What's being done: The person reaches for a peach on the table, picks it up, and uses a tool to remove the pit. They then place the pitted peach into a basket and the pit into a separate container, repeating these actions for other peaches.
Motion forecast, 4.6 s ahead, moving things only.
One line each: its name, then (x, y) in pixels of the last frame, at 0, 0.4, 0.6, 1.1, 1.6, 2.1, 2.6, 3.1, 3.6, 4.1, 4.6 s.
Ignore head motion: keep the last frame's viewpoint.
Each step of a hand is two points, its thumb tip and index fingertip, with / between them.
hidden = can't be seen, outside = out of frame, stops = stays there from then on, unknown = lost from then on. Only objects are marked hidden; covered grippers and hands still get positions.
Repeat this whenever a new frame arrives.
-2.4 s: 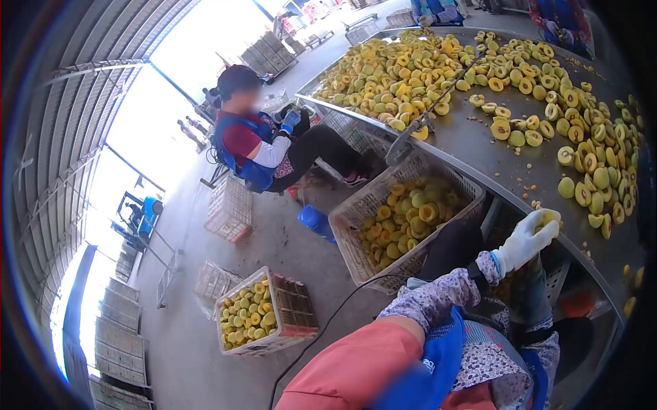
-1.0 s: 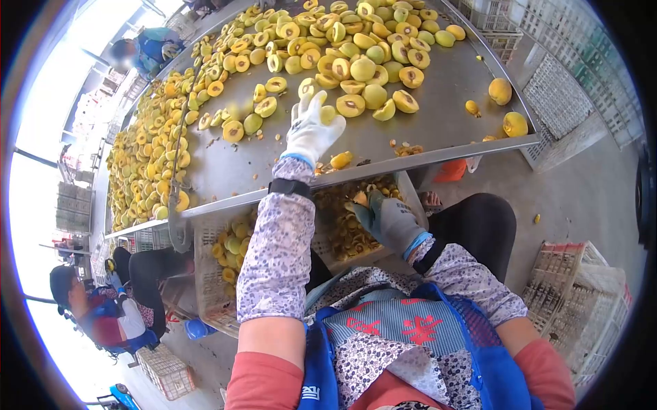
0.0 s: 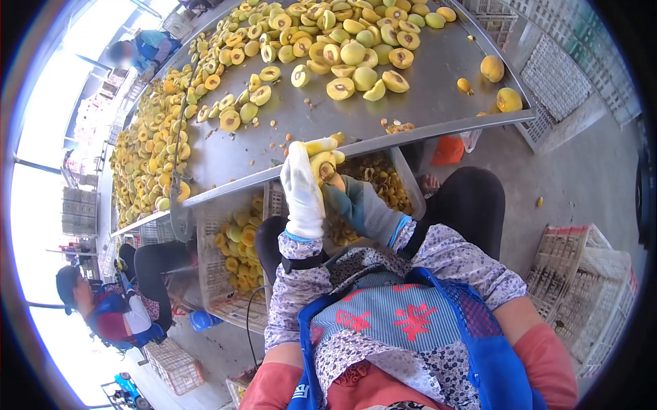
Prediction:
pitting tool with wooden handle: (334, 179) (336, 182) (336, 187) (319, 189) (321, 201) (347, 199) (326, 205) (311, 180) (317, 162) (314, 172) (315, 181)
peach half: (323, 167) (322, 171) (323, 174) (319, 178) (310, 190) (246, 205) hidden hidden hidden hidden hidden
peach half: (230, 121) (230, 121) (230, 121) (230, 121) (230, 121) (230, 121) (230, 121) (251, 126) (292, 160) (300, 164) (305, 168)
left hand: (302, 149)/(327, 144) (311, 153)/(325, 146) (308, 156)/(328, 162) (300, 150)/(331, 163) (280, 157)/(309, 171) (217, 190)/(238, 182) (202, 160)/(190, 159) (259, 124)/(253, 121) (277, 144)/(289, 130) (281, 155)/(289, 142) (285, 157)/(301, 147)
right hand: (325, 189)/(323, 193) (327, 190)/(322, 191) (326, 196)/(320, 194) (322, 192)/(334, 222) (316, 214)/(328, 232) (343, 211)/(355, 208) (322, 215)/(335, 211) (307, 193)/(317, 189) (314, 179)/(315, 170) (305, 180)/(308, 194) (306, 185)/(315, 209)

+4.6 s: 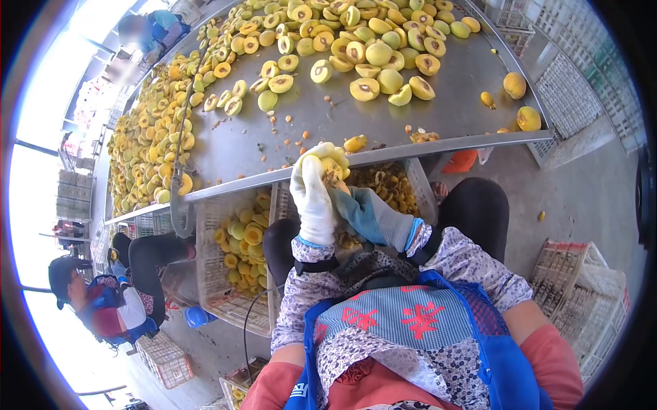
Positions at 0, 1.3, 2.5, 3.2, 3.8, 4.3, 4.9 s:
pitting tool with wooden handle: (340, 187) (365, 220) (367, 168) (363, 185) (345, 204) (354, 215) (348, 198)
peach half: (330, 171) (239, 209) hidden hidden hidden hidden hidden
peach half: (364, 89) (364, 89) (352, 159) (359, 167) (339, 187) (291, 185) hidden
left hand: (311, 158)/(327, 149) (223, 193)/(234, 184) (364, 152)/(352, 136) (340, 145)/(347, 137) (316, 158)/(334, 148) (264, 160)/(274, 150) (284, 99)/(263, 88)
right hand: (332, 190)/(336, 215) (354, 226)/(365, 225) (363, 182)/(362, 174) (356, 190)/(344, 201) (342, 217)/(342, 223) (347, 224)/(355, 237) (350, 202)/(355, 227)

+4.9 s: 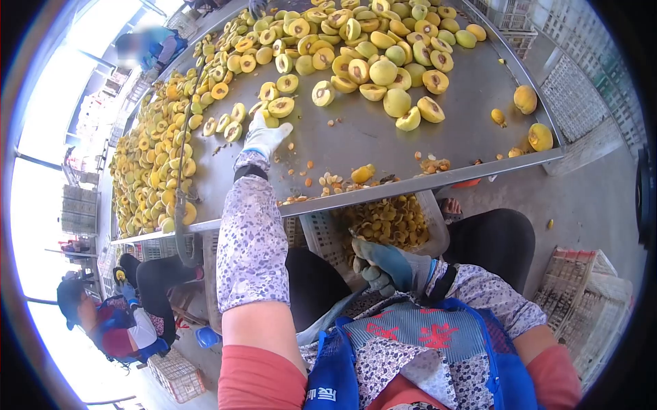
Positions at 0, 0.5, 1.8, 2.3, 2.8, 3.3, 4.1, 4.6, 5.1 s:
pitting tool with wooden handle: (357, 236) (366, 204) (358, 232) (363, 249) (369, 226) (366, 222) (376, 227) (369, 225) (362, 230)
greenish peach half: (269, 119) (331, 195) (366, 229) (306, 234) hidden hidden hidden hidden hidden
peach half: (281, 107) (281, 107) (281, 107) (281, 107) (281, 107) (306, 127) (340, 217) (347, 226) (354, 230)
left hand: (286, 124)/(262, 112) (324, 177)/(331, 158) (345, 193)/(372, 201) (278, 205)/(301, 199) (239, 169)/(225, 161) (314, 132)/(305, 120) (354, 205)/(341, 186) (358, 218)/(345, 193) (317, 209)/(351, 194)
right hand: (359, 239)/(365, 264) (362, 219)/(356, 217) (365, 236)/(381, 270) (364, 261)/(371, 263) (368, 240)/(377, 235) (366, 237)/(372, 229) (369, 231)/(368, 254) (370, 232)/(361, 256) (357, 247)/(362, 234)

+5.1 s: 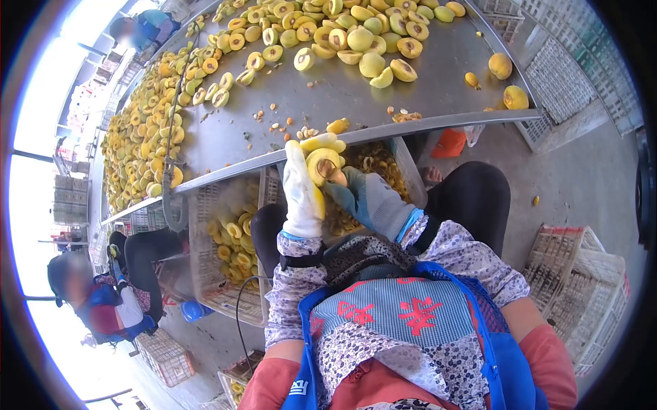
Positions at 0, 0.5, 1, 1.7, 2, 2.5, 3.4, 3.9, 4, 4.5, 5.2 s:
pitting tool with wooden handle: (335, 174) (339, 176) (330, 184) (331, 184) hidden hidden (359, 171) (355, 177) (358, 169) (345, 150) hidden
peach half: (323, 166) (329, 165) (328, 173) (333, 170) (332, 171) (337, 182) outside hidden hidden hidden hidden
peach half: (372, 65) (372, 65) (372, 65) (372, 65) (372, 65) (372, 65) (372, 65) (334, 89) (315, 90) (323, 143) (332, 148)
left hand: (289, 144)/(323, 136) (305, 149)/(329, 137) (298, 149)/(320, 136) (314, 142)/(339, 144) (310, 140)/(339, 144) (324, 150)/(347, 157) (364, 61)/(352, 43) (345, 95)/(338, 85) (329, 95)/(320, 82) (316, 138)/(314, 117) (312, 142)/(314, 119)
right hand: (328, 188)/(336, 180) (333, 186)/(332, 191) (333, 189)/(337, 221) (335, 189)/(351, 223) (331, 193)/(349, 225) (331, 206)/(348, 237) (358, 181)/(363, 178) (353, 189)/(362, 183) (356, 180)/(366, 175) (342, 164)/(343, 163) (341, 169)/(337, 194)

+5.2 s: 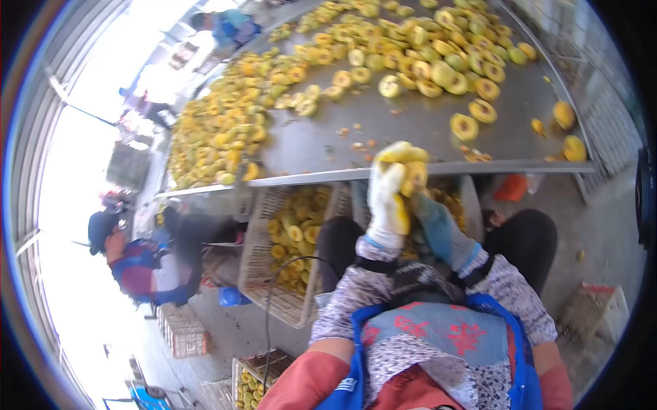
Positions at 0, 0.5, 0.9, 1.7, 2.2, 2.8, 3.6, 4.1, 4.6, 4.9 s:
pitting tool with wooden handle: hidden hidden (413, 198) (425, 208) (436, 206) (430, 183) (422, 194) (418, 214) (429, 193) (456, 183)
peach half: (413, 176) (415, 180) (415, 191) hidden hidden hidden hidden hidden hidden hidden
peach half: (464, 127) (464, 127) (464, 127) (464, 127) (448, 133) (420, 170) (430, 186) (368, 180) hidden hidden
left hand: (399, 168)/(401, 147) (404, 148)/(426, 157) (404, 154)/(425, 167) (384, 135)/(367, 125) (456, 133)/(451, 121) (396, 144)/(416, 139) (419, 150)/(437, 168) (350, 158)/(362, 156) (385, 106)/(370, 91) (478, 51)/(461, 30)
right hand: (417, 197)/(409, 218) (416, 212)/(408, 205) (415, 210)/(422, 239) (423, 216)/(433, 217) (434, 214)/(440, 214) (427, 185)/(420, 187) (422, 206)/(416, 230) (412, 227)/(418, 226) (427, 203)/(430, 202) (451, 194)/(445, 186)

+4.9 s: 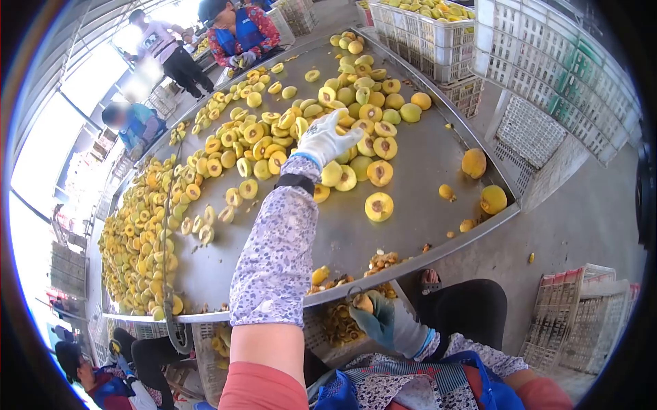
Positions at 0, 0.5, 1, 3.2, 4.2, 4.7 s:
pitting tool with wooden handle: (360, 301) (342, 293) (346, 297) (304, 361) (303, 359) hidden
bunch of peach halves: (334, 167) (315, 181) (283, 247) hidden hidden hidden
peach half: hidden hidden hidden (276, 379) (295, 369) (304, 368)
left hand: (362, 137)/(342, 114) (340, 156)/(332, 145) (285, 126)/(269, 113) (266, 377)/(253, 359) (265, 356)/(286, 348) (277, 352)/(301, 353)
right hand: (357, 316)/(350, 307) (334, 300)/(333, 296) (332, 311)/(336, 307) (303, 373)/(309, 369) (305, 371)/(299, 365) (308, 378)/(316, 386)

